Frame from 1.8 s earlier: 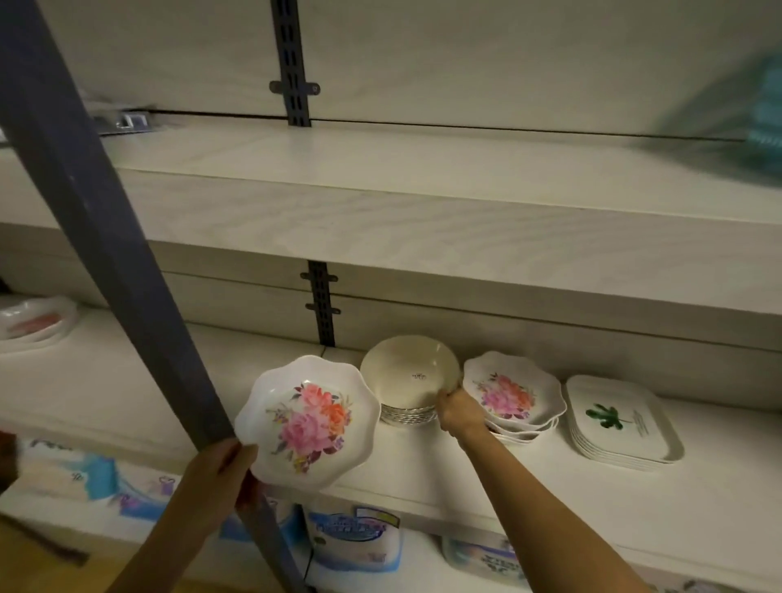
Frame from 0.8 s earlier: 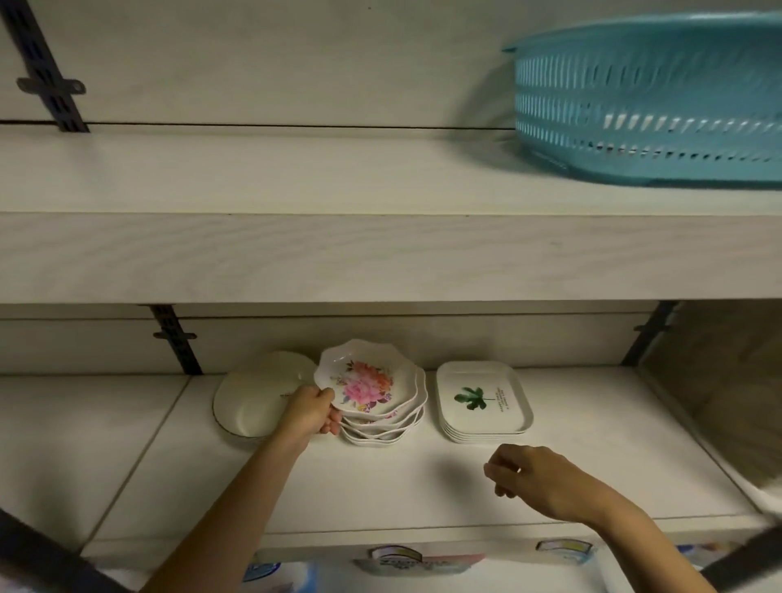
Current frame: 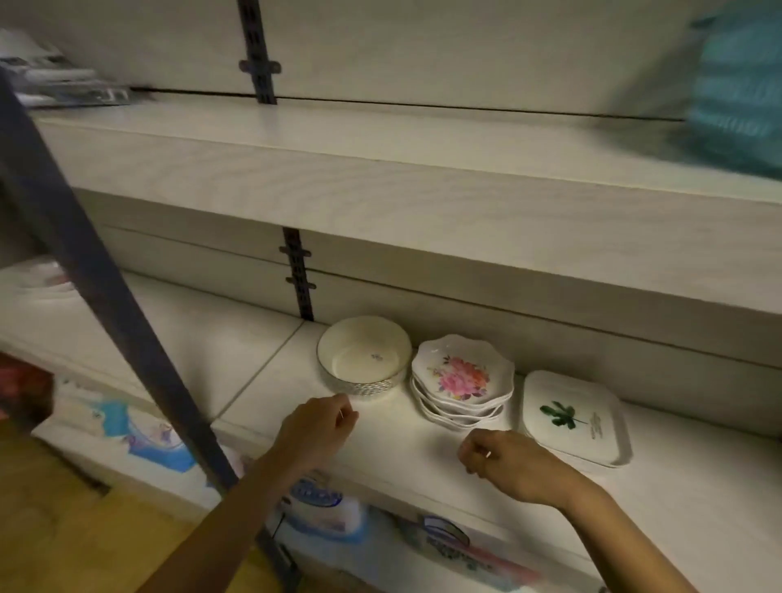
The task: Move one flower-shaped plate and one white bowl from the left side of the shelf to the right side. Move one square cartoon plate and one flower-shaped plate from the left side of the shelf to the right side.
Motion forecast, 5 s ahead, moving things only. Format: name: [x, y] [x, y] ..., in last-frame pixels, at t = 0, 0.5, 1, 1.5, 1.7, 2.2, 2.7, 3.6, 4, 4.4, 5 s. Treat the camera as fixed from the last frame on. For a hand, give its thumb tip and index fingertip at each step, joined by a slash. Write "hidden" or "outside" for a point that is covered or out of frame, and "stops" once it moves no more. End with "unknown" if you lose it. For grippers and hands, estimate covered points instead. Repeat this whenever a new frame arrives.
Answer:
flower-shaped floral plate: [44, 274] [44, 274] [44, 274] [44, 274] [44, 274] [44, 274] [47, 271] [42, 283] [6, 338] outside outside
square cartoon giraffe plate: hidden hidden [57, 298] [57, 298] [57, 298] [57, 298] [57, 298] [55, 278] [8, 284] [21, 374] [116, 455]
left hand: [358, 406]/[349, 418] [161, 447]/[147, 462] outside outside outside outside outside [12, 285]/[29, 283] outside outside [50, 433]/[53, 431]
right hand: [459, 447]/[463, 463] [239, 436]/[254, 447] [23, 402]/[48, 408] [6, 319]/[22, 328] outside/[14, 304] [32, 263]/[57, 279] [52, 273]/[77, 286] [45, 299]/[47, 317] outside outside outside

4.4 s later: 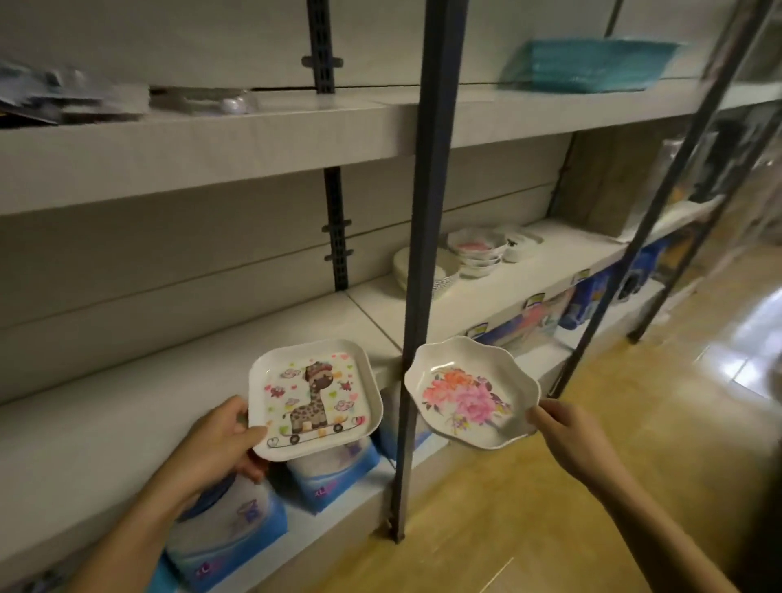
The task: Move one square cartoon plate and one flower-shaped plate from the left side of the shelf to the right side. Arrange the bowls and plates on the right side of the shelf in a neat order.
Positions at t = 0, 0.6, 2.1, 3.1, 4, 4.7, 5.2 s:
flower-shaped floral plate: [472, 393] [597, 337] [481, 236] [482, 236] [482, 236] [479, 236] [477, 241]
square cartoon giraffe plate: [314, 399] [471, 339] [476, 248] [527, 224] [516, 235] stops
left hand: [266, 427]/[267, 423] [446, 349]/[445, 347] [474, 266]/[474, 266] [522, 232]/[522, 232] [513, 244]/[497, 244] [488, 237]/[468, 246] [474, 244]/[462, 244]
right hand: [527, 406]/[535, 433] [648, 352]/[643, 372] [501, 226]/[508, 240] [572, 208]/[584, 220] [554, 219]/[556, 230] [498, 227]/[489, 233] [500, 231]/[498, 241]

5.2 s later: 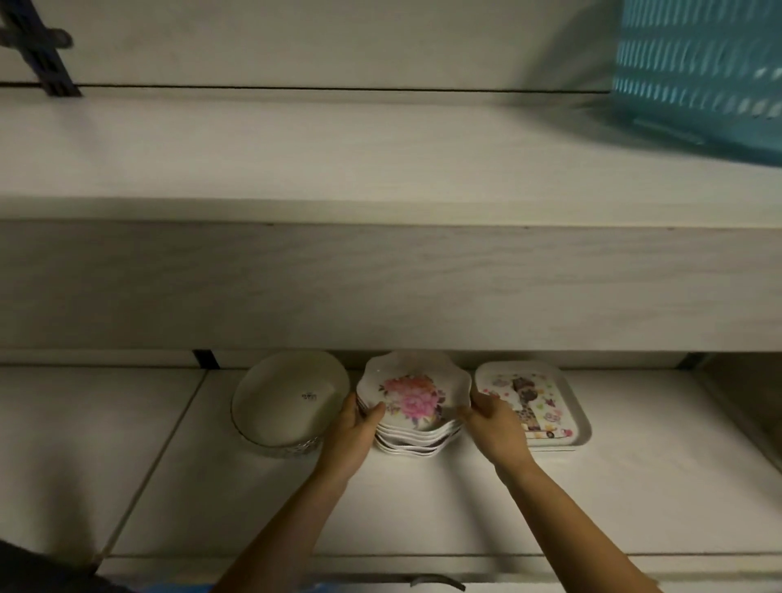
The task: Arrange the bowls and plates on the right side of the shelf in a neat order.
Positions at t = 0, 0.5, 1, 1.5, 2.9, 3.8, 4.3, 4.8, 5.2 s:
flower-shaped floral plate: [414, 391] [410, 394] [411, 394] [412, 438] [678, 464] stops
square cartoon giraffe plate: [533, 402] [533, 402] [533, 402] [533, 402] [533, 402] [518, 406] [437, 434] [411, 466] [419, 471]
stack of flower-shaped plates: [414, 432] [410, 435] [412, 438] [412, 481] [671, 503] [659, 497] stops
stack of square plates: [546, 445] [546, 445] [546, 445] [546, 445] [546, 445] [521, 452] [436, 484] [410, 523] [408, 520]
left hand: [382, 403]/[377, 388] [383, 411]/[365, 394] [386, 430]/[362, 406] [378, 450]/[356, 427] [660, 487]/[656, 482] [481, 424]/[474, 411] [393, 457]/[399, 441] [366, 494]/[373, 479] [427, 465]/[428, 426]
right hand: [458, 397]/[456, 410] [460, 402]/[453, 401] [439, 413]/[447, 390] [449, 438]/[449, 417] [719, 476]/[701, 452] [557, 414]/[558, 420] [478, 449]/[486, 430] [463, 486]/[470, 463] [539, 456]/[536, 432]

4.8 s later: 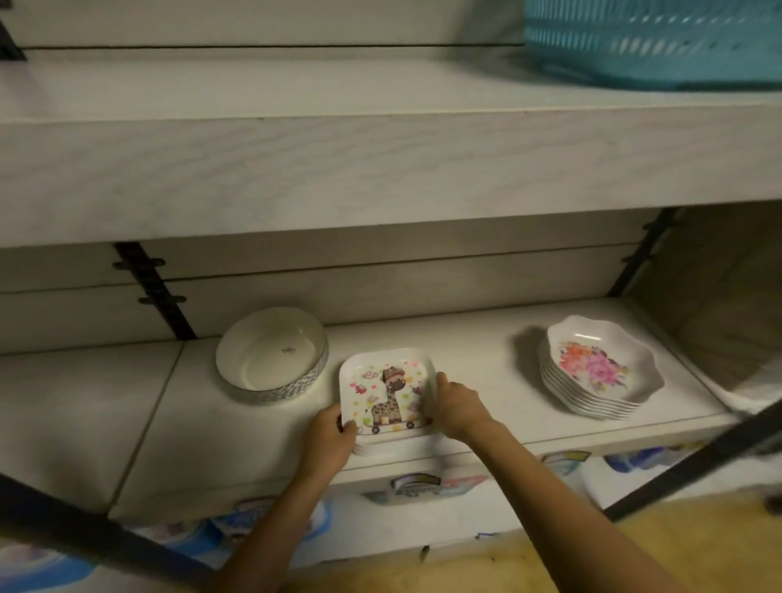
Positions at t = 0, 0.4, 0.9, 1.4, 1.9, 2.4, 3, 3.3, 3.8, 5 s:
round white bowl: [271, 350] [271, 350] [271, 350] [271, 350] [271, 350] [271, 350] [271, 350] [271, 350] [269, 354] [252, 406]
flower-shaped floral plate: [602, 359] [602, 359] [602, 359] [586, 359] [515, 368] [537, 371] [546, 372] stops
stack of flower-shaped plates: [591, 393] [591, 393] [591, 393] [581, 395] [517, 405] [537, 409] stops
stack of round white bowls: [277, 390] [277, 390] [277, 390] [277, 390] [277, 390] [277, 390] [277, 390] [277, 390] [273, 399] [269, 454]
left hand: [350, 420]/[355, 409] [400, 386]/[398, 355] [550, 358]/[527, 348] [545, 363]/[535, 331] [482, 384]/[472, 368] [504, 385]/[487, 365] [291, 373]/[287, 357] [217, 370]/[202, 366] [219, 377]/[228, 348] [357, 419]/[335, 389]
right hand: [433, 403]/[438, 386] [492, 366]/[490, 350] [641, 362]/[644, 335] [632, 371]/[635, 368] [563, 369]/[562, 364] [585, 374]/[582, 366] [444, 351]/[432, 334] [331, 350]/[337, 332] [314, 363]/[320, 332] [434, 413]/[433, 392]

